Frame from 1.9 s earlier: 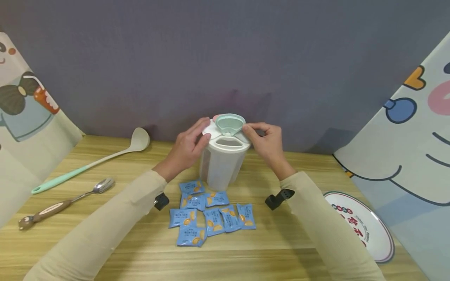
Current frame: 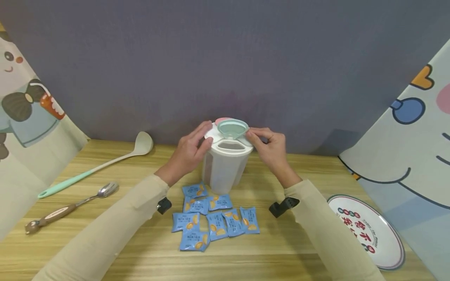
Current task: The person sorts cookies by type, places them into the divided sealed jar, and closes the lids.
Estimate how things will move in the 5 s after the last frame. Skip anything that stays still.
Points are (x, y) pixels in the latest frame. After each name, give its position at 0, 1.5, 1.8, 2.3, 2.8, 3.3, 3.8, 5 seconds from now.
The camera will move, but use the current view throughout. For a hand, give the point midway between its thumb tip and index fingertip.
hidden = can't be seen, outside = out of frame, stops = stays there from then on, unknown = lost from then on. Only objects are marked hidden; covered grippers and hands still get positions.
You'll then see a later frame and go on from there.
blue cookie packet: (250, 220) (250, 220) (250, 220) (250, 220) (250, 220) (250, 220) (250, 220) (260, 211)
right hand: (249, 133) (252, 136) (254, 137) (264, 164) (257, 198) (257, 211) (255, 214) (269, 203)

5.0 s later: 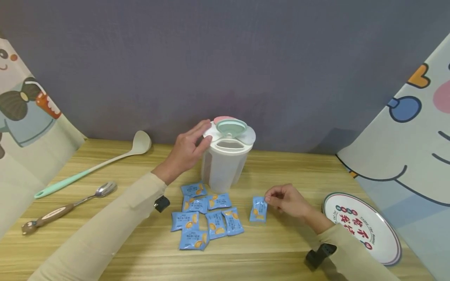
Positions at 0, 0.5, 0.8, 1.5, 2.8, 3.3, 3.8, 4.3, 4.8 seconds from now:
blue cookie packet: (259, 209) (262, 184) (262, 177) (267, 154) (247, 130) (242, 135) (240, 140) (239, 140) (220, 184)
right hand: (268, 202) (277, 181) (278, 173) (286, 153) (265, 132) (260, 136) (257, 137) stops

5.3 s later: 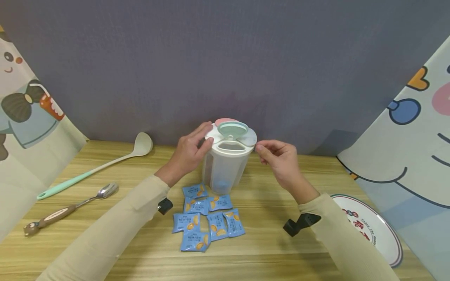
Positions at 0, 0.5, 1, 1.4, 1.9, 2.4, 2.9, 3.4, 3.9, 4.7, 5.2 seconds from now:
blue cookie packet: (234, 223) (234, 223) (234, 223) (234, 223) (234, 223) (234, 223) (234, 224) (236, 225) (239, 224) (243, 228) (250, 222)
right hand: (259, 147) (260, 160) (247, 185) (243, 197) (241, 210) (238, 212) (237, 214) (239, 219) (243, 219) (250, 220) (258, 214)

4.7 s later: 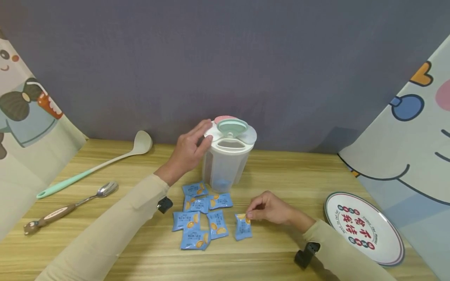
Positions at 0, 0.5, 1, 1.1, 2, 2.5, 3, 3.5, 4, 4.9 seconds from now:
blue cookie packet: (243, 226) (249, 221) (254, 207) (254, 204) (260, 172) (259, 157) (258, 141) (252, 135) (246, 137) (240, 141)
right hand: (250, 219) (258, 213) (265, 201) (265, 198) (275, 171) (275, 157) (273, 146) (267, 140) (262, 140) (257, 141)

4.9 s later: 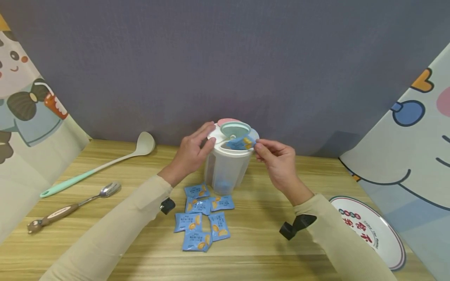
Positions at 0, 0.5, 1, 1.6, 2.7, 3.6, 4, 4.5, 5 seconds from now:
blue cookie packet: (243, 143) (224, 185) stops
right hand: (259, 144) (259, 146) (259, 152) (255, 167) (240, 196) (235, 206) (233, 207) stops

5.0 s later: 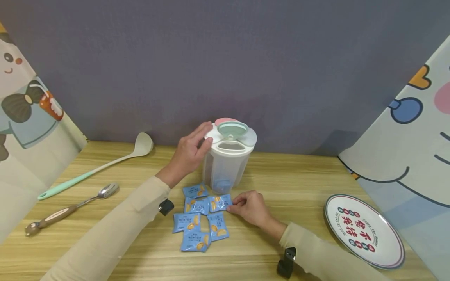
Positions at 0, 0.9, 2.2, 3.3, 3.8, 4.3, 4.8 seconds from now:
blue cookie packet: (221, 203) (221, 203) (233, 196) (243, 178) (246, 160) (247, 142) (245, 135)
right hand: (232, 209) (235, 207) (246, 199) (261, 179) (266, 158) (267, 142) (264, 135)

